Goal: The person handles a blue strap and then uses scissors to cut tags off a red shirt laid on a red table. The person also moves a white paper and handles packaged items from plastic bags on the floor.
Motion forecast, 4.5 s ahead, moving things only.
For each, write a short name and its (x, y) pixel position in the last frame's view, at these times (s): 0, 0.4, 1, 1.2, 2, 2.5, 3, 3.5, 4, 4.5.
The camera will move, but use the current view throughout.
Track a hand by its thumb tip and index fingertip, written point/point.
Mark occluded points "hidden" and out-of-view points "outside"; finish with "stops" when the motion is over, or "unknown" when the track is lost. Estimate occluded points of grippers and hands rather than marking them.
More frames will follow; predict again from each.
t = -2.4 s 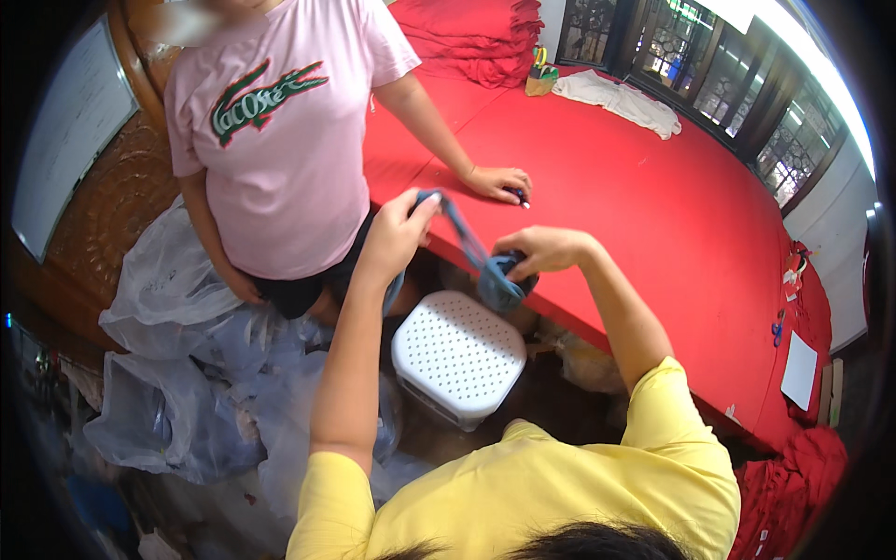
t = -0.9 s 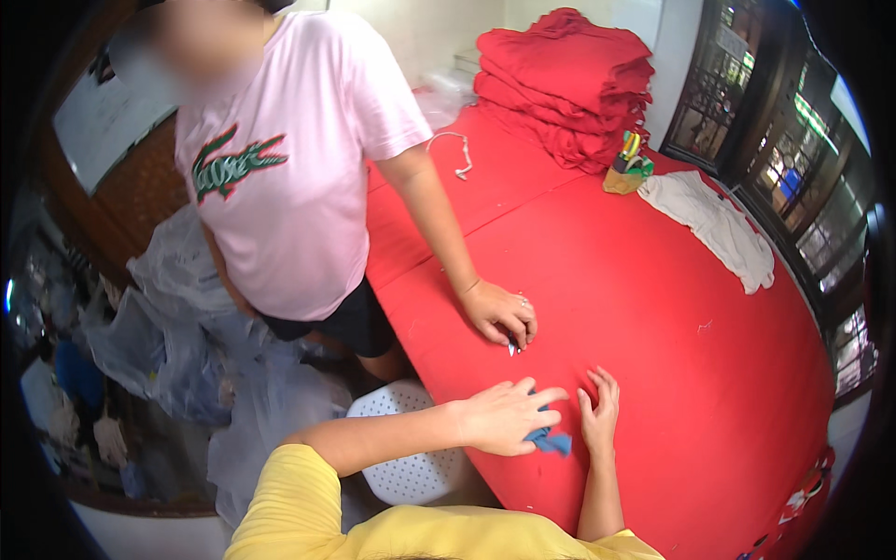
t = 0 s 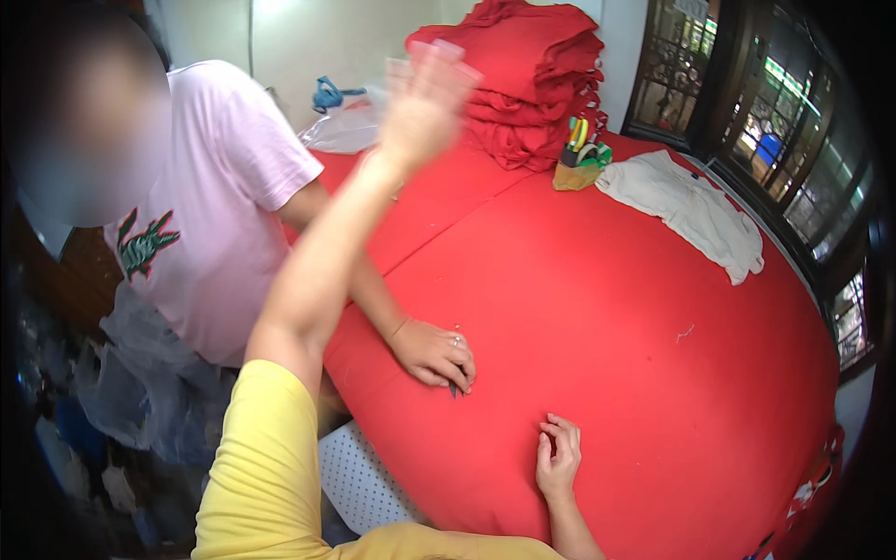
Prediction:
left hand: (456, 122)/(470, 86) (510, 474)/(531, 471) (504, 558)/(517, 541) outside/(508, 536) (499, 559)/(503, 543) outside outside outside outside outside/(634, 542)
right hand: (547, 438)/(546, 429) (561, 425)/(560, 416) outside outside outside outside outside unknown

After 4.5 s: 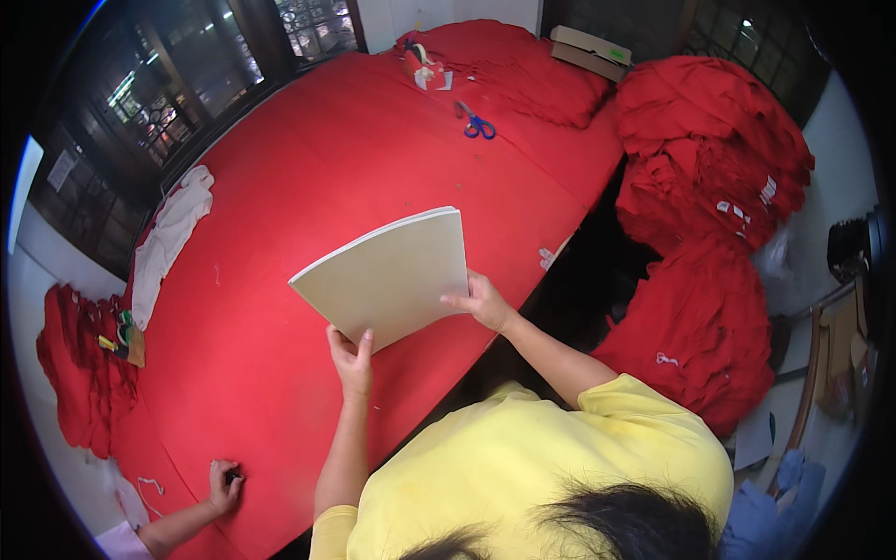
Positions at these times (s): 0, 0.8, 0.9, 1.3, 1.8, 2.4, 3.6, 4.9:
stack of white paper: (385, 277) (754, 387) (735, 460) (677, 498) (711, 472) (711, 472) hidden hidden
small white sheet: (753, 437) (753, 437) (753, 437) (753, 437) (755, 434) (708, 501) hidden hidden
stack of red shirts: (539, 84) hidden hidden hidden hidden hidden (545, 94) (549, 42)
left hand: (369, 328)/(351, 313) (515, 309)/(522, 273) (510, 309)/(523, 274) unknown
right hand: (444, 300)/(437, 270) (700, 416)/(712, 409) (676, 479)/(688, 478) (624, 512)/(630, 514) (734, 468)/(728, 473) (667, 523)/(661, 526) (586, 96)/(593, 98) (605, 78)/(613, 78)

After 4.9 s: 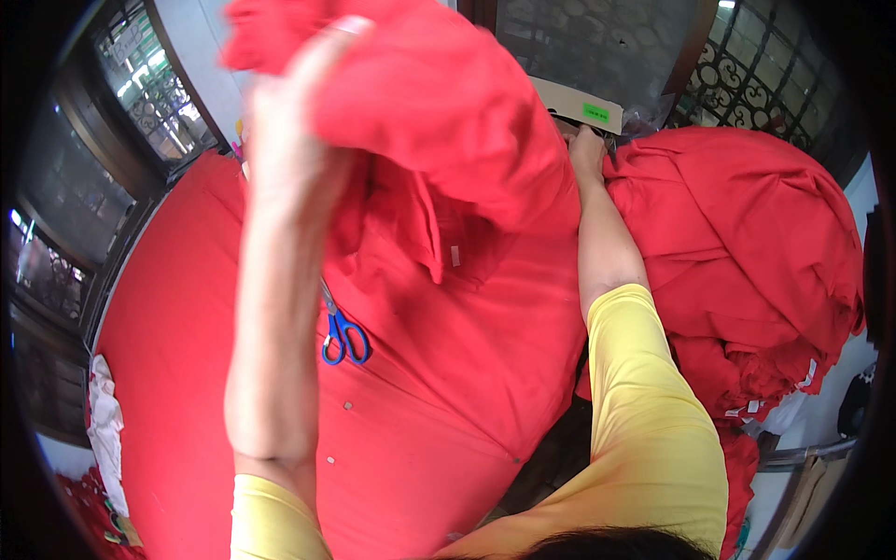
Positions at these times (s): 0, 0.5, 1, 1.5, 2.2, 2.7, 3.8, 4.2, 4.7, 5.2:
stack of red shirts: (441, 126) (218, 517) hidden outside (263, 547) outside outside outside outside (268, 558)
white cloth: (106, 431) (106, 431) (106, 431) (106, 431) (106, 431) (106, 431) (135, 554) hidden hidden hidden
left hand: (327, 40)/(340, 34) (41, 319)/(40, 292) unknown
right hand: (560, 135)/(573, 131) (513, 202)/(515, 194) (231, 457)/(211, 454) (330, 520)/(312, 481) (200, 438)/(193, 425) (138, 438)/(133, 430) outside (240, 534)/(232, 528) (250, 520)/(242, 515) (289, 491)/(289, 459)

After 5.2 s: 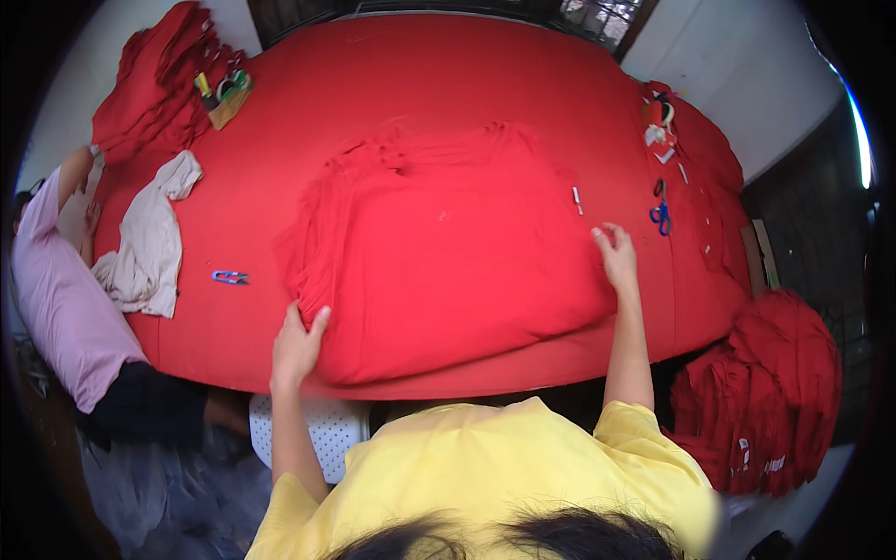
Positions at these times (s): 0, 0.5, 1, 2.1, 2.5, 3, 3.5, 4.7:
stack of red shirts: (448, 252) (477, 225) (477, 218) (489, 198) (484, 208) (472, 214) (468, 156) (545, 252)
left hand: (325, 312)/(290, 293) (385, 149)/(383, 111) (558, 301)/(545, 240) (496, 162)/(463, 139) (550, 344)/(536, 331) (494, 348)/(482, 340) (447, 245)/(434, 230) (361, 357)/(377, 333)
right hand: (593, 232)/(604, 222) (525, 322)/(541, 309) (589, 231)/(597, 220) (547, 205)/(549, 184) (525, 251)/(483, 259) (505, 257)/(481, 252) (541, 92)/(515, 82) (701, 136)/(682, 123)

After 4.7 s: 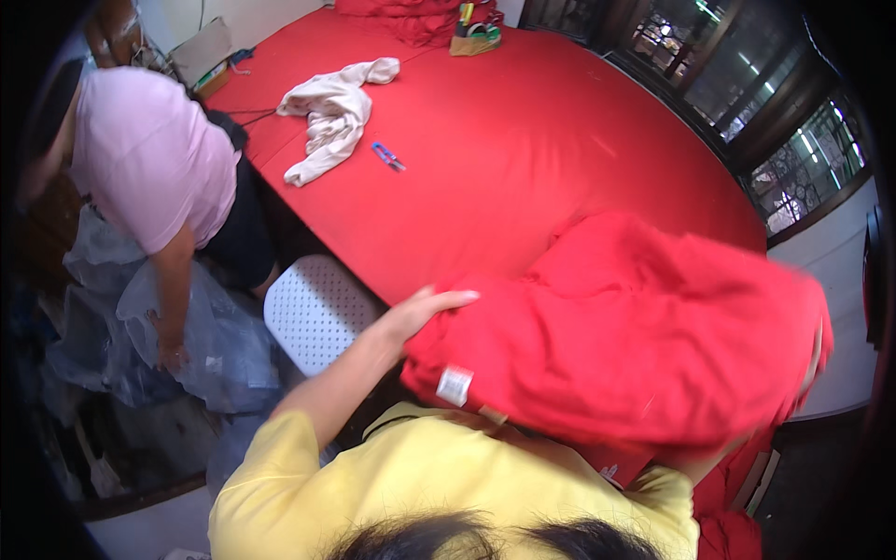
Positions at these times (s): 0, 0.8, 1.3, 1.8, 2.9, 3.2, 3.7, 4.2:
stack of red shirts: (623, 336) (591, 233) (581, 274) (598, 271) (582, 273) (590, 270) stops
left hand: (459, 282)/(478, 280) (545, 253)/(531, 217) (505, 354)/(502, 317) (514, 132)/(511, 127) (503, 141)/(485, 130) (489, 159)/(478, 133) (438, 254)/(434, 226) (434, 255)/(432, 228)
right hand: (793, 326)/(786, 307) (738, 277)/(734, 272) (704, 328)/(715, 328) (479, 341)/(493, 302) (673, 317)/(682, 311) (720, 376)/(722, 380) (728, 348)/(732, 360) (713, 370)/(721, 379)

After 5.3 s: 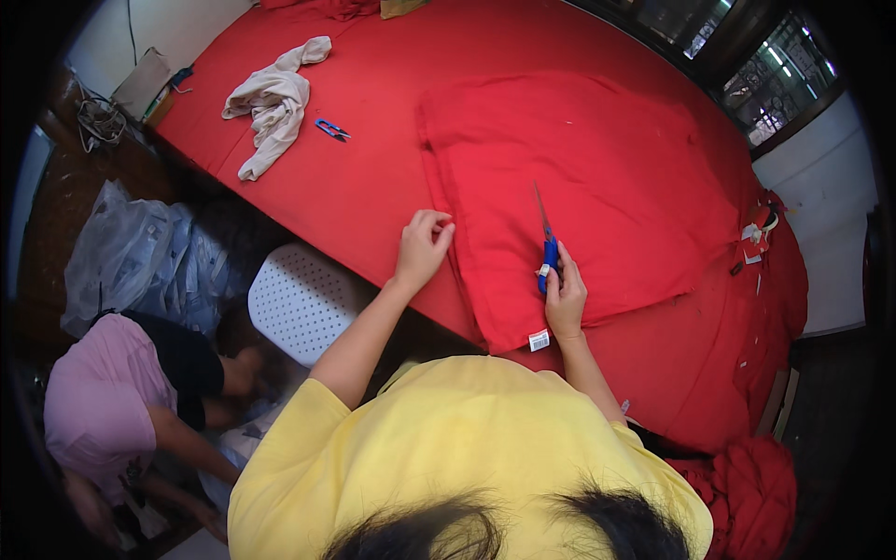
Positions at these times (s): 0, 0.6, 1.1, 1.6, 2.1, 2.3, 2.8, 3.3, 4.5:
stack of red shirts: (567, 196) (567, 196) (567, 196) (567, 196) (567, 196) (565, 214) (563, 206) (565, 213) (566, 215)
blue-handled scissors: (549, 252) (559, 261) (562, 264) (556, 258) (529, 350) (550, 360) (534, 367) (517, 350) (539, 316)
small blue thread snips: (332, 130) (335, 138) (352, 70) stops
left hand: (448, 228)/(440, 215) (317, 137)/(327, 123) (344, 86)/(340, 85) (418, 150)/(410, 150) (466, 264)/(450, 269) (486, 290)/(487, 296) (476, 255)/(492, 255) (489, 288)/(495, 268) (465, 258)/(455, 249)
right hand: (553, 271)/(560, 246) (558, 282)/(574, 256) (561, 287)/(573, 261) (557, 276)/(566, 253) (525, 370)/(534, 336) (541, 380)/(556, 348) (525, 389)/(545, 354) (516, 378)/(536, 343) (527, 337)/(547, 303)

